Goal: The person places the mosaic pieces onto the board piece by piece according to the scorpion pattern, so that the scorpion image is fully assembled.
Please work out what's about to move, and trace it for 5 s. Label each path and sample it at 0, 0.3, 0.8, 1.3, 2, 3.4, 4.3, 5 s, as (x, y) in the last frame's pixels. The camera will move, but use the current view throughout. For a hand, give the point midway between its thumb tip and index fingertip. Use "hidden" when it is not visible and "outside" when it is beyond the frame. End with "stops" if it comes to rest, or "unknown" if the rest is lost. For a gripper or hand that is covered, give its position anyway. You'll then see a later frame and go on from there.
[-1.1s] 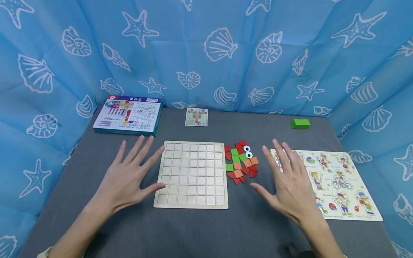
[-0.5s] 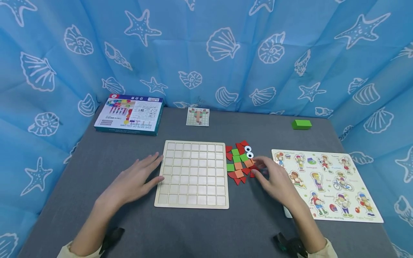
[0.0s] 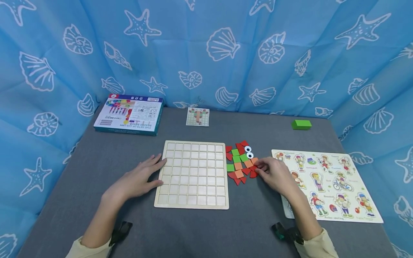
red quarter-circle tile: (254, 168) (254, 168) (255, 168) (255, 168) (229, 157) (219, 155) stops
right hand: (260, 168) (259, 169) (258, 170) (261, 169) (236, 158) (227, 152) (238, 152) (240, 152)

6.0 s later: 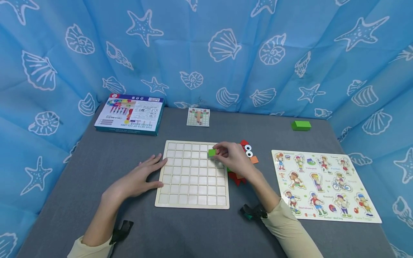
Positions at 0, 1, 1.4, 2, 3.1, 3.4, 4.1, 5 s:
red quarter-circle tile: hidden hidden hidden (240, 145) (213, 147) stops
right hand: (217, 154) (218, 156) (234, 148) (242, 146) (219, 145) (215, 147) (218, 147) (250, 147)

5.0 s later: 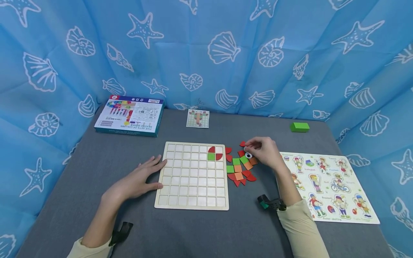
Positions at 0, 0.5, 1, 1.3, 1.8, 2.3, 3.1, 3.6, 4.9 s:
round white eye tile: (248, 155) (249, 154) (249, 152) (241, 150) (218, 149) (204, 148) stops
right hand: (249, 148) (253, 155) (252, 153) (246, 151) (222, 149) (208, 148) (206, 149) (218, 149) (246, 143)

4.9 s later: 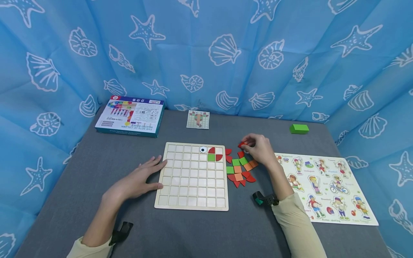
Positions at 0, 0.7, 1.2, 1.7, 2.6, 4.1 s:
red quarter-circle tile: (243, 144) (227, 146) (207, 154) (202, 157) stops
right hand: (246, 144) (227, 147) (210, 153) (205, 156) (212, 155) (249, 151)

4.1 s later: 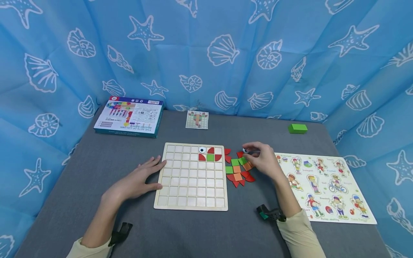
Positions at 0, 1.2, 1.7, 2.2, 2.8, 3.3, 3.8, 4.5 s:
orange square tile: hidden (257, 165) (241, 157) (212, 156) (195, 156) stops
right hand: (248, 151) (258, 166) (246, 157) (217, 157) (199, 157) (197, 158) (203, 159) (231, 151)

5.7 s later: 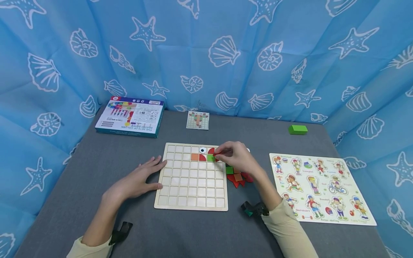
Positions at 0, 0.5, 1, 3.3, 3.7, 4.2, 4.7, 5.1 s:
red quarter-circle tile: (217, 156) (197, 157) (187, 157) stops
green square tile: (243, 161) (243, 161) (243, 161) (243, 161) (243, 161) (239, 157) (219, 158) (200, 156)
right hand: (220, 155) (199, 159) (189, 159) (246, 159) (247, 161) (245, 156) (224, 155) (204, 156)

